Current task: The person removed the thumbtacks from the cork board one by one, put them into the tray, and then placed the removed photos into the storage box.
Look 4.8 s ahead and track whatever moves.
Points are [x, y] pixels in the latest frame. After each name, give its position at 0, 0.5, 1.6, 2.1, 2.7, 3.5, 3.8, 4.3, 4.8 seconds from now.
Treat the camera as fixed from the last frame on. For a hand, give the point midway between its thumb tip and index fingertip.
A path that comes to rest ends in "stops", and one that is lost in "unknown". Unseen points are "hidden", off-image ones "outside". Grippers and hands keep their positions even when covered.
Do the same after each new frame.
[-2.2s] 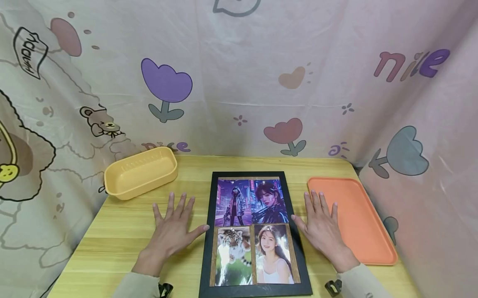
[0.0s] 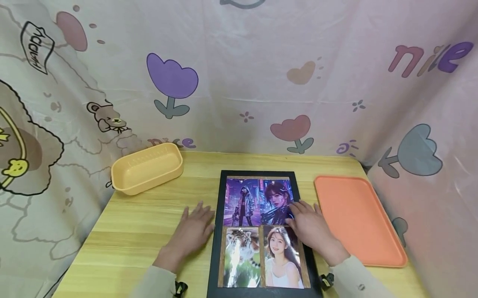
yellow plastic storage box: [147, 169] [147, 169] [149, 169] [152, 174] [161, 176] [177, 194] [178, 200] [173, 208] [164, 219]
left hand: [208, 218] [157, 182] [136, 174] [145, 182] [168, 192] [189, 216] [169, 204] [163, 213] [155, 227]
right hand: [285, 215] [225, 198] [187, 218] [190, 216] [195, 212] [194, 206] [194, 212] [191, 219] [184, 227]

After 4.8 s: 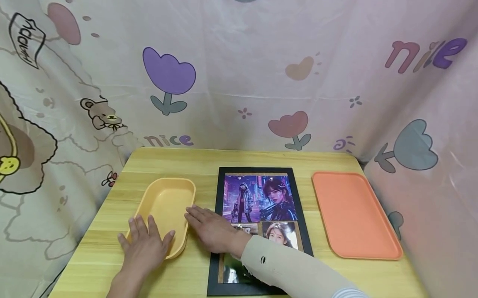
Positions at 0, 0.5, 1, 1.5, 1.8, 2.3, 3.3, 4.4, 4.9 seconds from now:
left hand: [154, 225] [150, 225] [146, 224] [210, 213] [227, 210] [228, 211] [227, 211] [229, 204] [228, 204]
right hand: [184, 225] [183, 224] [194, 217] [233, 190] [244, 189] [242, 183] [233, 176] stops

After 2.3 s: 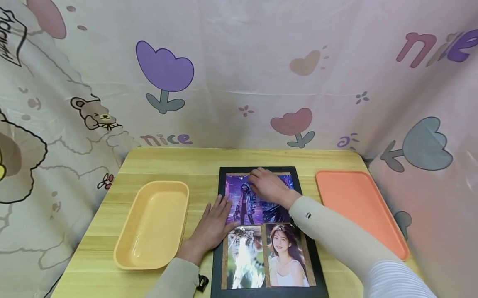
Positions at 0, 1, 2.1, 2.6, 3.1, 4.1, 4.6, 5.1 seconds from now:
right hand: [244, 185] [234, 177] stops

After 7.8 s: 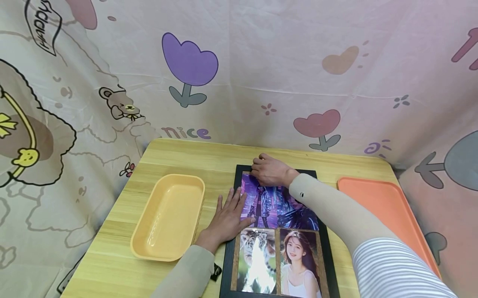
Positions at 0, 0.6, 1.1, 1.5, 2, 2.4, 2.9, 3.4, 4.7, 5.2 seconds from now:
right hand: [251, 176] [251, 177] [255, 175] [266, 173] [302, 185] [343, 196] [374, 209] [371, 210] [282, 202] [272, 208]

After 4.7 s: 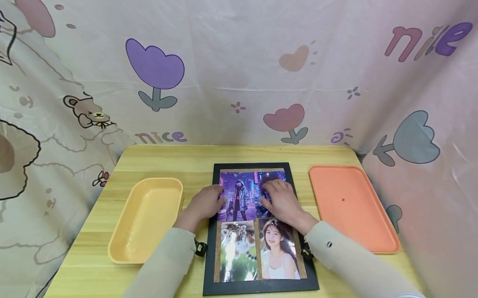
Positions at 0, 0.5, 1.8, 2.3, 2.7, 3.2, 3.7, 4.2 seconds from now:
left hand: [219, 194] [214, 180] [216, 163] [215, 165] [219, 180] stops
right hand: [257, 194] [248, 201] [246, 202] stops

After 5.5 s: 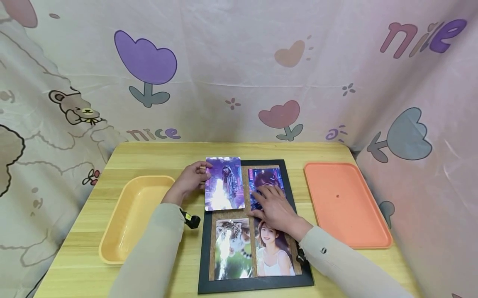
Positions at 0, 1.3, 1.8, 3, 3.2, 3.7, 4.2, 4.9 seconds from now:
purple photo of a hooded figure: [224, 184] [148, 197] [132, 213] [138, 219] [141, 218] [144, 218] [143, 219] [147, 222]
left hand: [205, 172] [126, 184] [111, 199] [123, 204] [124, 203] [126, 205] [122, 205] [141, 193]
right hand: [246, 203] [280, 205] [280, 205] unknown

